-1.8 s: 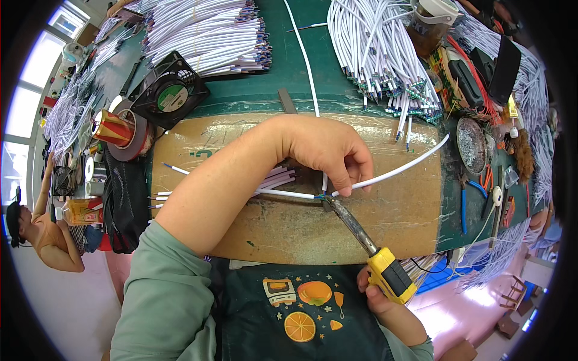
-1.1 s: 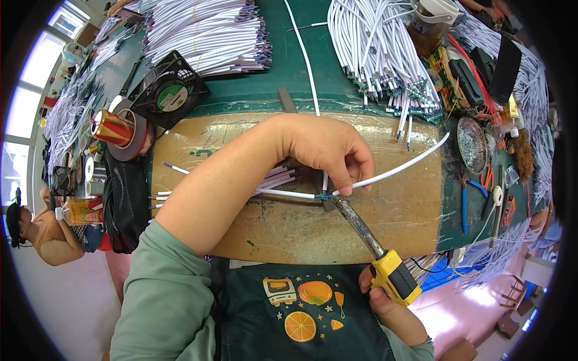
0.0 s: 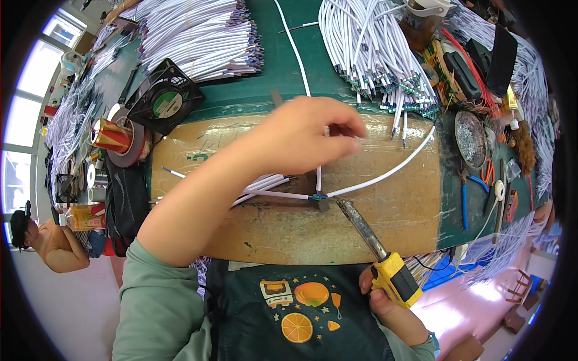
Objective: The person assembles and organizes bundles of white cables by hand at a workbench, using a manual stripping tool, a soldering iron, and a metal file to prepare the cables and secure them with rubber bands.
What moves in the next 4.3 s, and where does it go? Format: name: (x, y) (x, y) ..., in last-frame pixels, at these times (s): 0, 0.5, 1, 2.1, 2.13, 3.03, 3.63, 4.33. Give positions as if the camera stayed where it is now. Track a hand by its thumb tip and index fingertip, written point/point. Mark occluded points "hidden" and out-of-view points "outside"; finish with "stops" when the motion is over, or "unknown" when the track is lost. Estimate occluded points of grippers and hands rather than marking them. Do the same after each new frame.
yellow soldering gun: (388, 268) (393, 262) (413, 260) (381, 183) (377, 178) (386, 181) (390, 235) (388, 238)
three-way white cable assembly: (319, 196) (322, 200) (360, 242) (319, 196) (317, 196) (321, 186) (322, 184) (321, 180)
left hand: (349, 156)/(352, 141) (303, 209)/(302, 197) (340, 253)/(333, 243) (309, 200)/(303, 207) (308, 200)/(302, 204) (313, 190)/(304, 193) (313, 190)/(304, 194) (312, 181)/(299, 194)
right hand: (367, 295)/(366, 279) (370, 290)/(374, 270) (381, 292)/(388, 268) (362, 236)/(362, 190) (358, 227)/(360, 183) (368, 230)/(366, 185) (378, 283)/(368, 264) (375, 283)/(371, 264)

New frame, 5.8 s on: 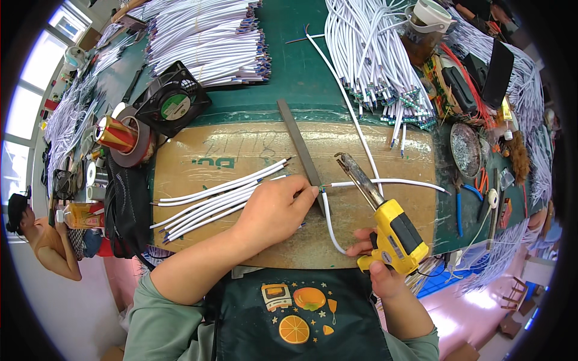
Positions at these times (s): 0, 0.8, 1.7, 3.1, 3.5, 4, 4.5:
yellow soldering gun: (391, 223) (388, 245) (387, 241) (400, 239) (426, 229) (429, 232) (431, 234)
three-way white cable assembly: (323, 189) (324, 189) (324, 190) hidden hidden (335, 216) (325, 214)
right hand: (371, 265)/(372, 223) (370, 287)/(370, 271) (372, 277)/(371, 273) (391, 280)/(378, 256) (409, 266)/(404, 228) (411, 266)/(408, 227) (413, 268)/(409, 226)

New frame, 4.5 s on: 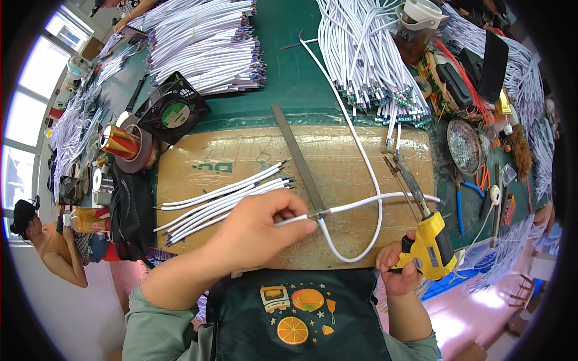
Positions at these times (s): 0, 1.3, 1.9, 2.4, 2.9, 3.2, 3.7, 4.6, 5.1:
yellow soldering gun: (429, 234) (435, 223) (434, 226) (424, 219) (422, 221) (420, 220) (474, 197) (483, 198) (483, 198)
small bunch of short white cables: (219, 201) (219, 201) (219, 201) (226, 199) (227, 202) (235, 202) (234, 196) (235, 202) (243, 202)
right hand: (410, 268)/(407, 227) (425, 248)/(412, 214) (421, 248)/(414, 216) (406, 243)/(408, 214) (401, 247)/(403, 219) (398, 246)/(397, 223) (474, 202)/(459, 201) (433, 188)/(450, 158) (231, 97)/(223, 72)

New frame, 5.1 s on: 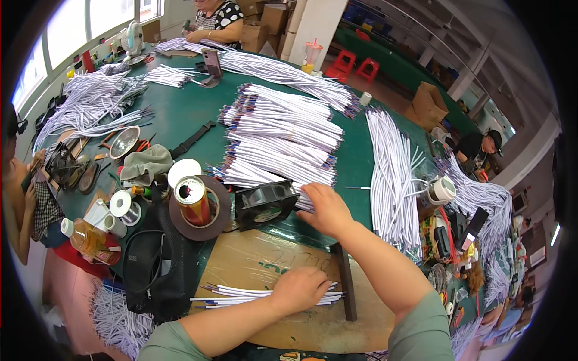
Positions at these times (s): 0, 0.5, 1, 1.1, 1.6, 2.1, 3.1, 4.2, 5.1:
small bunch of short white cables: (269, 295) (266, 295) (264, 290) (259, 294) (255, 290) stops
bundle of white cables: (275, 179) (271, 173) (366, 175) (369, 211) (391, 319) (359, 304) (363, 312) (347, 279) (291, 289)
tan rubber band: hidden hidden (389, 191) (394, 221) (366, 310) (352, 298) (363, 304) (398, 318) (356, 329)
left hand: (327, 283)/(322, 281) (329, 284)/(322, 282) (330, 290)/(336, 278) (337, 301)/(347, 294) (340, 334)/(351, 290) (345, 331)/(349, 308) (345, 345)/(349, 325) (331, 324)/(334, 275) (265, 312)/(275, 278)
right hand: (301, 212)/(305, 187) (310, 192)/(315, 175) (398, 212)/(408, 195) (407, 241)/(417, 221) (404, 314)/(412, 303) (365, 308)/(371, 296) (378, 301)/(383, 297) (400, 316)/(403, 313) (355, 328)/(360, 326)

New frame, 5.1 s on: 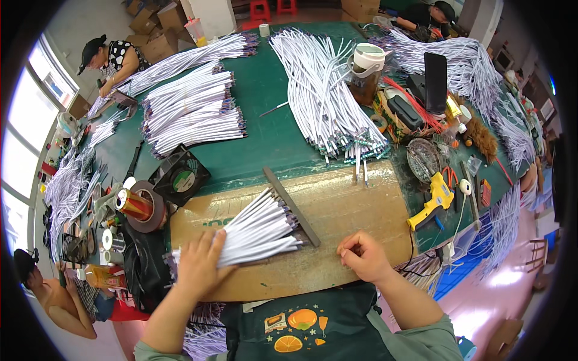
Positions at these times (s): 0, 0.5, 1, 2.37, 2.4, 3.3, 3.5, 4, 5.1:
bundle of white cables: (239, 236) (240, 230) (248, 233) (231, 228) stops
bundle of white cables: hidden hidden hidden (186, 91) (186, 91) (194, 93) (194, 92) (191, 92) (314, 201)
tan rubber band: (343, 254) (427, 241) (480, 226) hidden hidden hidden hidden hidden hidden
left hand: (236, 268)/(220, 232) (235, 269)/(214, 233) (235, 267)/(214, 235) (231, 212)/(220, 186) (227, 195)/(216, 169) (186, 101)/(184, 85) (185, 104)/(185, 90) (191, 119)/(182, 98) (289, 225)/(290, 201)
right hand: (342, 253)/(347, 248) (338, 253)/(342, 251) (476, 233)/(478, 234) (359, 235)/(362, 233) (352, 240)/(356, 238) (343, 244)/(347, 243) (343, 242)/(345, 241) (342, 242)/(344, 239) (318, 245)/(323, 224)

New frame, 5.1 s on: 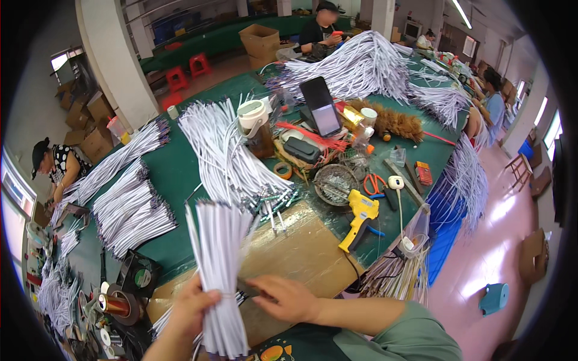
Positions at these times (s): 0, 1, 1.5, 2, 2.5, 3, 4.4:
bundle of white cables: (219, 275) (236, 284) (251, 302) (250, 305) (248, 309) (126, 283) (185, 292)
tan rubber band: hidden (236, 300) (245, 273) (246, 240) (310, 179) (357, 217) (412, 203)
left hand: (218, 295)/(218, 274) (252, 318)/(254, 293) (257, 320)/(263, 300) (266, 330)/(272, 304) (269, 342)/(284, 317) (150, 312)/(131, 280) (182, 313)/(158, 291)
right hand: (255, 300)/(253, 283) (256, 290)/(256, 286) (259, 258)/(260, 255) (262, 224)/(264, 221) (306, 161)/(305, 160) (363, 216)/(362, 215) (413, 206)/(418, 208)

